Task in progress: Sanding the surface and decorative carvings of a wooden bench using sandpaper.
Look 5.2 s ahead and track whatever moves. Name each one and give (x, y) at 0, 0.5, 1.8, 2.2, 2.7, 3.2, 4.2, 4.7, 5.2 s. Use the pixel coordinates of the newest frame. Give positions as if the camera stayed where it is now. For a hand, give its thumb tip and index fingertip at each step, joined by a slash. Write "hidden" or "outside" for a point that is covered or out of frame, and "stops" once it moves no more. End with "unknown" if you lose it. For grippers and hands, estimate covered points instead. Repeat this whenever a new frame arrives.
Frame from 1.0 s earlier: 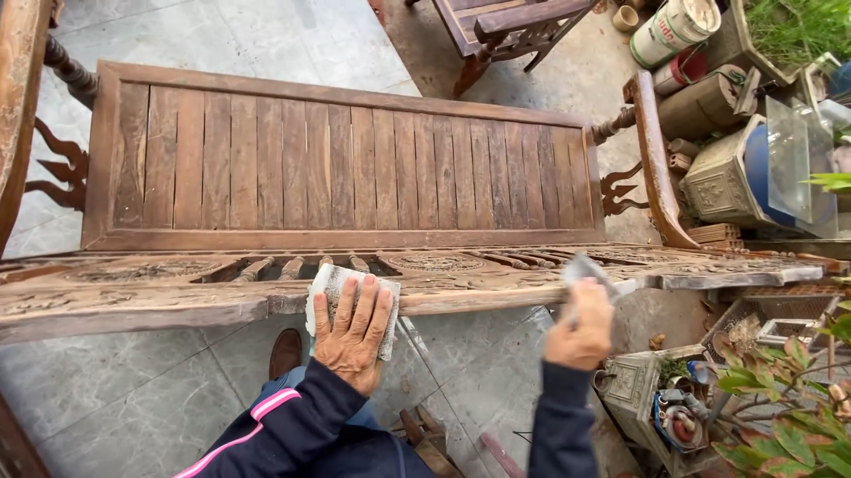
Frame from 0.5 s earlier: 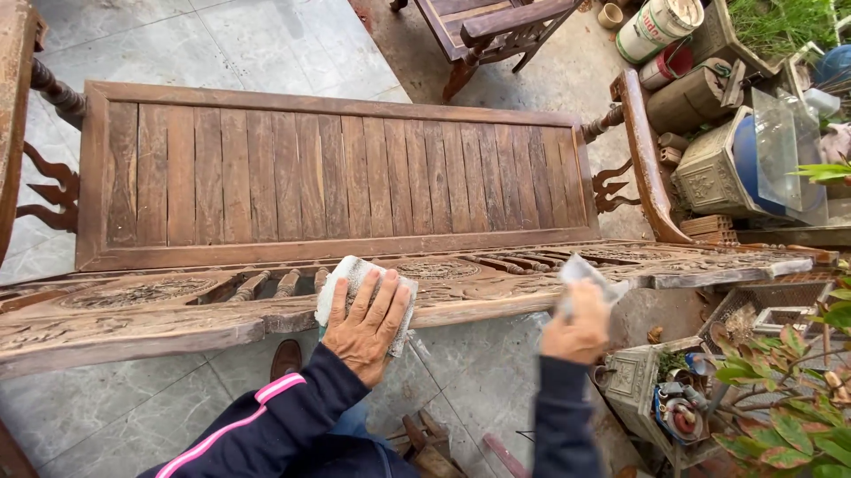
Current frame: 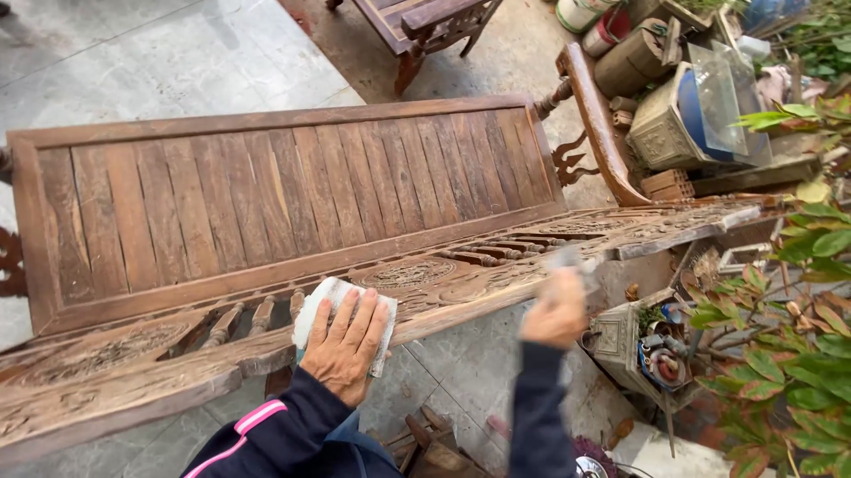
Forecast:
pale gray sandpaper sheet: (344, 323) (349, 320) (355, 299) (353, 302) (354, 297) (355, 292) (353, 299) stops
folded gray sandpaper with blue backing: (566, 268) (594, 260) (526, 277) (460, 303) (520, 299) (533, 295) (598, 244) (561, 265) (572, 264)
left hand: (385, 348)/(383, 303) (390, 346)/(380, 296) (391, 316)/(379, 271) (392, 328)/(381, 282) (392, 315)/(373, 285) (394, 315)/(377, 286) (388, 324)/(373, 292) (383, 334)/(365, 301) (386, 328)/(369, 297)
right hand: (553, 290)/(559, 268) (579, 275)/(589, 262) (525, 307)/(519, 282) (460, 348)/(455, 300) (565, 315)/(520, 293) (567, 304)/(533, 289) (602, 264)/(597, 247) (571, 279)/(560, 260) (591, 279)/(573, 260)

